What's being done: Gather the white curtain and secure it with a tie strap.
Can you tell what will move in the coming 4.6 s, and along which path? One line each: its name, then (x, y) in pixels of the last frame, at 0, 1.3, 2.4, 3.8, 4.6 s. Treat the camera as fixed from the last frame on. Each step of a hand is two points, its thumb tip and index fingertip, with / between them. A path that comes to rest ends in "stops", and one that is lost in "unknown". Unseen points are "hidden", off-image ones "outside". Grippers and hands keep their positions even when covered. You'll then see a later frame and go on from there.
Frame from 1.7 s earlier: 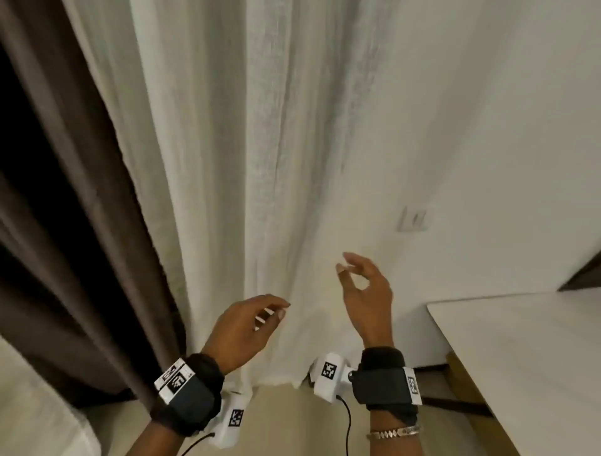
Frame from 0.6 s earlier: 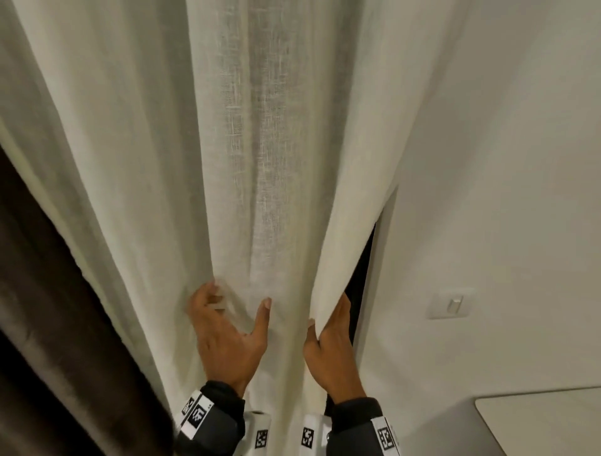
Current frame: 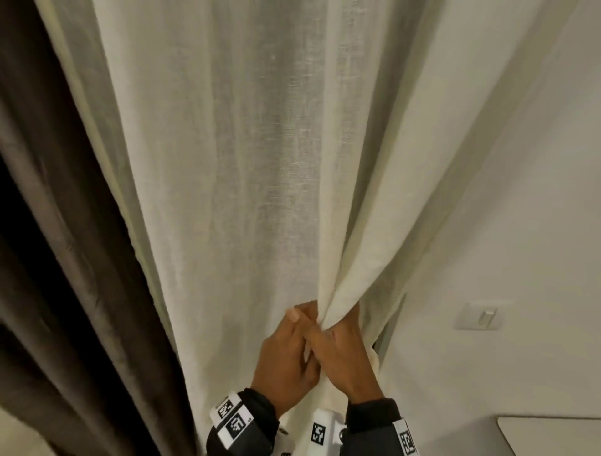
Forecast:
white curtain: (291, 207) (292, 223) (325, 241) (303, 257) (303, 252)
white fabric tie strap: hidden hidden (342, 405) (332, 393) hidden
left hand: (320, 339)/(326, 307) (280, 312)/(203, 261) (341, 348)/(328, 308) (313, 356)/(315, 338) (308, 337)/(308, 327)
right hand: (295, 310)/(317, 288) (323, 281)/(318, 277) (330, 348)/(315, 328) (310, 351)/(309, 347) (269, 392)/(289, 333)

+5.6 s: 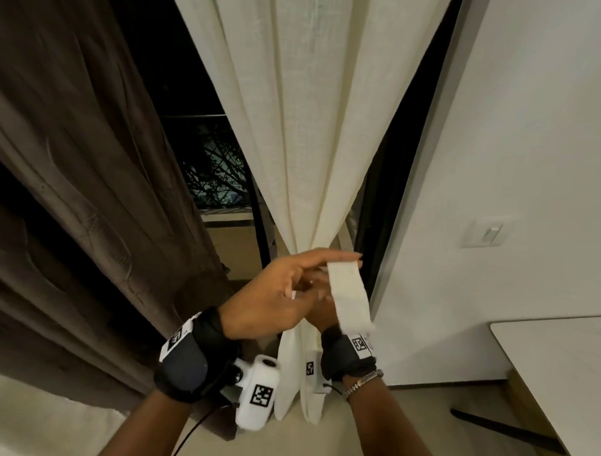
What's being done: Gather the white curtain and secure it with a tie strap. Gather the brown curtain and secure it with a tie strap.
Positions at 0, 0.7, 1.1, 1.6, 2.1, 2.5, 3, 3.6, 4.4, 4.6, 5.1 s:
white curtain: (305, 169) (304, 159) (297, 174) (304, 179) (298, 178) (300, 175) (315, 190) (311, 136) (313, 194) stops
white fabric tie strap: (348, 293) (345, 247) (326, 254) (319, 284) (314, 281) (313, 278) (300, 309) stops
brown curtain: (94, 226) (94, 226) (94, 226) (94, 226) (94, 226) (94, 226) (94, 226) (94, 226) (94, 226) (94, 226) outside
left hand: (319, 288)/(350, 256) (333, 250)/(340, 246) (320, 259)/(321, 268) (320, 284)/(322, 279) (317, 280)/(309, 282) (317, 286)/(307, 282) (293, 242)/(273, 243) (183, 179)/(189, 182) (50, 295)/(54, 308) (23, 310)/outside (69, 313)/(49, 279)

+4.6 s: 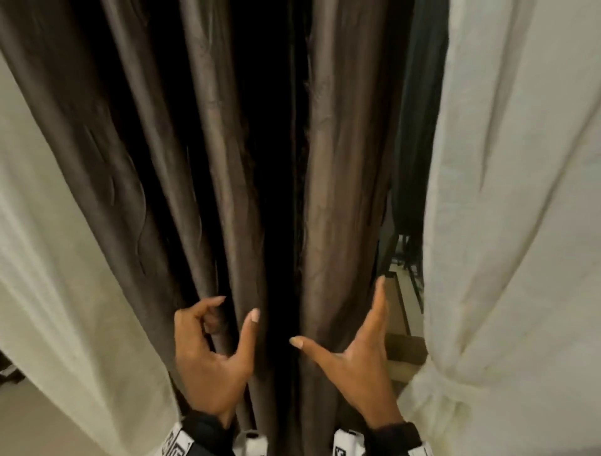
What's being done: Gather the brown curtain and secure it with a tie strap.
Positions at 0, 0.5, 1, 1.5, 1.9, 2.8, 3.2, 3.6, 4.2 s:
brown curtain: (244, 207) (229, 211) (205, 208) (215, 205) (211, 226) (221, 216) (215, 202) (213, 101) (215, 76)
left hand: (251, 315)/(223, 303) (253, 324)/(251, 291) (279, 345)/(283, 303) (212, 302)/(198, 266) (207, 335)/(218, 313) (210, 330)/(221, 305) (198, 280)/(182, 209) (197, 147)/(169, 98) (199, 149)/(188, 121)
right hand: (294, 343)/(380, 273) (336, 307)/(336, 298) (242, 305)/(266, 285) (254, 282)/(254, 279) (218, 303)/(239, 303) (186, 300)/(208, 298) (204, 311)/(212, 296) (179, 283)/(197, 250) (223, 96)/(206, 111)

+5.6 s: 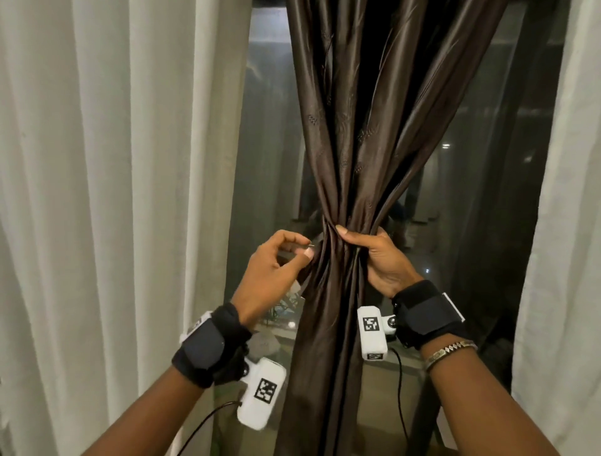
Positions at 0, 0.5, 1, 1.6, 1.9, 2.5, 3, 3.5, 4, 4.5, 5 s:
brown curtain: (352, 197) (343, 203) (335, 213) (351, 207) (348, 214) (347, 226) (340, 232) (337, 233) (345, 237) (339, 230) (343, 230)
brown tie strap with white ends: (305, 263) (324, 293) (307, 272) (337, 284) (342, 287) (332, 284) (335, 275) (334, 276) (337, 287) (340, 277) (338, 270)
left hand: (310, 248)/(308, 246) (321, 285)/(330, 260) (306, 265)/(312, 266) (348, 288)/(353, 276) (361, 298)/(370, 288) (337, 288)/(348, 285) (333, 281)/(341, 277) (332, 286)/(339, 281) (327, 304)/(342, 281) (334, 279)/(349, 297) (334, 263)/(351, 284)
right hand: (337, 233)/(331, 220) (326, 229)/(318, 243) (309, 238)/(315, 227) (325, 241)/(338, 220) (317, 239)/(324, 237) (330, 260)/(354, 250) (367, 259)/(359, 252) (350, 275)/(346, 257) (353, 276)/(348, 263) (350, 277)/(345, 266) (341, 278)/(339, 262)

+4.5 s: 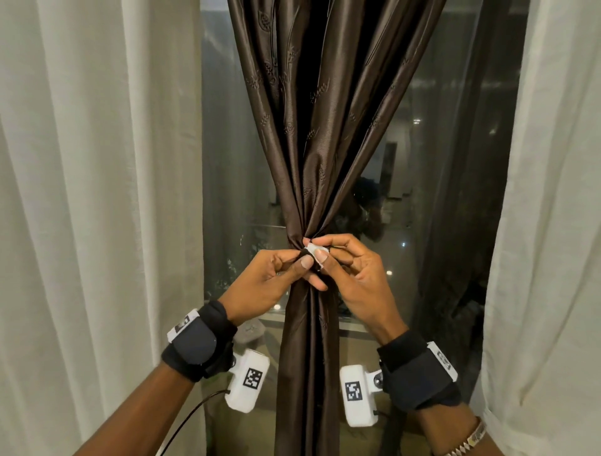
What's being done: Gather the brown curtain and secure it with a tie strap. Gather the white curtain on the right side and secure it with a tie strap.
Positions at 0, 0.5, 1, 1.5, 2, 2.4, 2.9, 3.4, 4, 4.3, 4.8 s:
brown curtain: (310, 207) (314, 207) (309, 200) (315, 189) (35, 316) stops
brown tie strap with white ends: (314, 256) (312, 249) (305, 239) (309, 231) stops
white curtain: (131, 216) (131, 216) (131, 216) (131, 216) (131, 216) (131, 216) (131, 216) (30, 270) outside (8, 270) (19, 258)
left hand: (307, 258)/(323, 275) (306, 242)/(325, 262) (302, 233)/(298, 240) (258, 196)/(252, 208) (239, 246)/(240, 242) (129, 290)/(126, 289) (115, 318)/(62, 301) (101, 369)/(100, 352) (74, 357)/(58, 336) (86, 385)/(94, 374) (53, 350)/(58, 346)
right hand: (323, 255)/(318, 244) (314, 257)/(311, 240) (334, 235)/(328, 238) (370, 180)/(357, 196) (363, 214)/(366, 216) (179, 292)/(189, 291) (117, 345)/(187, 302) (129, 345)/(157, 327) (132, 342)/(153, 336) (91, 340)/(116, 340) (127, 335)/(142, 330)

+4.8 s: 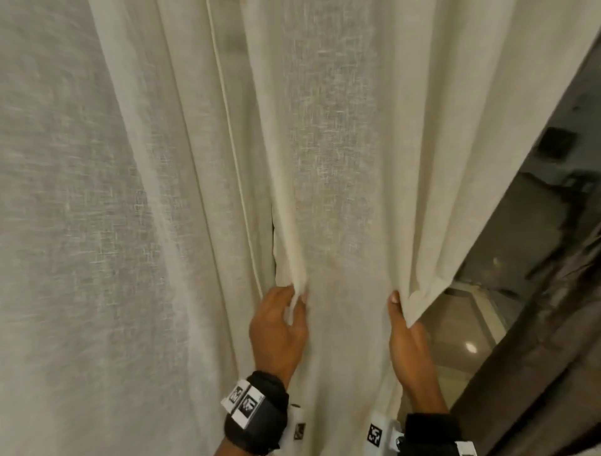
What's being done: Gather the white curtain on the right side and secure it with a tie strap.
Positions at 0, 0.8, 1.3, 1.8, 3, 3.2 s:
white curtain: (376, 207) (360, 215) (371, 249) (369, 278) (361, 279) (366, 278)
white fabric tie strap: hidden (416, 354) (416, 354) (429, 386) hidden hidden
left hand: (303, 297)/(302, 292) (383, 332)/(366, 298) (337, 295)/(327, 275) (359, 351)/(338, 311) (350, 352)/(344, 332) (324, 338)/(312, 320)
right hand: (393, 291)/(383, 284) (352, 380)/(369, 357) (355, 350)/(358, 314) (359, 371)/(367, 365) (335, 358)/(333, 338) (351, 341)/(357, 322)

